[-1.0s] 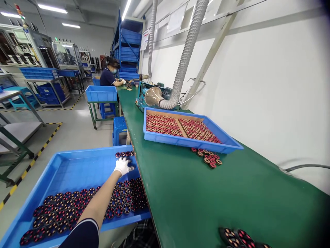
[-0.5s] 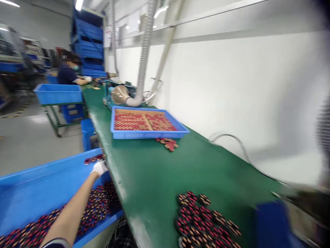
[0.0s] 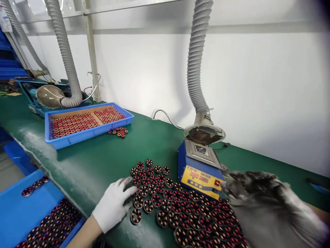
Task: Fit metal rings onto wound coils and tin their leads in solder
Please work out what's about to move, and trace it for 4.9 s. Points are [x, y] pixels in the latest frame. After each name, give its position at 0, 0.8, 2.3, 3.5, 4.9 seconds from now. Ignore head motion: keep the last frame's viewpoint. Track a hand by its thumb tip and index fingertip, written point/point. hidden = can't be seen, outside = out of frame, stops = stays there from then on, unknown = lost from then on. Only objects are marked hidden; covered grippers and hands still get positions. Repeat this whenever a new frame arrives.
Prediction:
red wound coil with metal ring: [129, 186] [250, 182] [231, 172] [225, 174] hidden
left hand: [128, 200]/[137, 188] [245, 188]/[249, 159] [205, 156]/[215, 154] [222, 172]/[227, 168] [218, 161]/[210, 150]
right hand: [265, 186]/[253, 177] [283, 185]/[255, 171] [248, 175]/[222, 160] [232, 175]/[215, 165] unknown

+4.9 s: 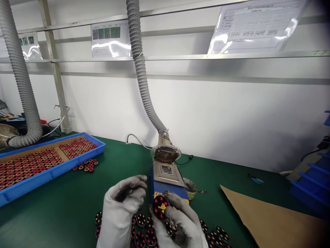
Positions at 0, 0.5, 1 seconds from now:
left hand: [149, 196]/[144, 184] [147, 184]/[148, 176] [146, 182]/[145, 176]

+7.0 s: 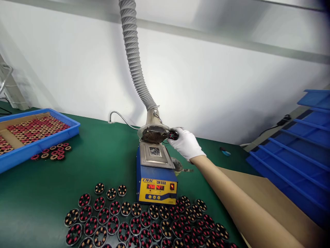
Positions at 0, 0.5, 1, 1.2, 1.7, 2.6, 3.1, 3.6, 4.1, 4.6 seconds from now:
red wound coil with metal ring: [173, 134] [181, 180] hidden hidden hidden hidden hidden hidden hidden hidden
copper wound coil with metal ring: hidden hidden hidden hidden hidden hidden hidden [42, 245] [94, 235] [188, 240]
right hand: [168, 139]/[166, 132] [179, 159]/[177, 168] outside unknown

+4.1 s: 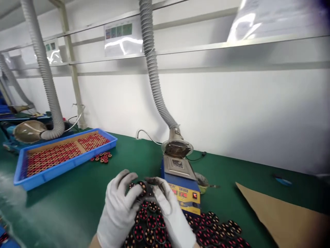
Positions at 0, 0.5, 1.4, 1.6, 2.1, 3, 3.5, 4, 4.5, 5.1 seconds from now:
copper wound coil with metal ring: [141, 189] [186, 183] [184, 192] [186, 191] [178, 188] [179, 182] [171, 185] [169, 185] [176, 182] [174, 185]
left hand: [131, 192]/[138, 188] [185, 188]/[186, 176] [183, 194]/[183, 184] [183, 194]/[183, 190] [177, 190]/[180, 178] [178, 194]/[178, 175] [159, 177]/[165, 173] [158, 175]/[162, 170] [170, 191]/[173, 171] [162, 180]/[166, 173]
right hand: [156, 184]/[153, 179] [198, 185]/[192, 173] [183, 186]/[187, 189] [208, 184]/[210, 186] [180, 184]/[175, 172] [188, 181]/[177, 174] [178, 183]/[169, 176] [170, 183]/[167, 176] [186, 181]/[172, 177] [182, 184]/[172, 177]

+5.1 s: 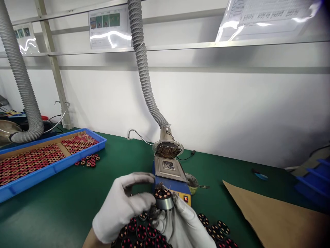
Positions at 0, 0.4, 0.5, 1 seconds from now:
left hand: [150, 193]/[155, 185] [141, 186]/[144, 181] [149, 193]/[154, 187] [164, 194]/[163, 175]
right hand: [173, 197]/[162, 187] [174, 200]/[161, 187] [174, 198]/[162, 186] [161, 206]/[167, 200]

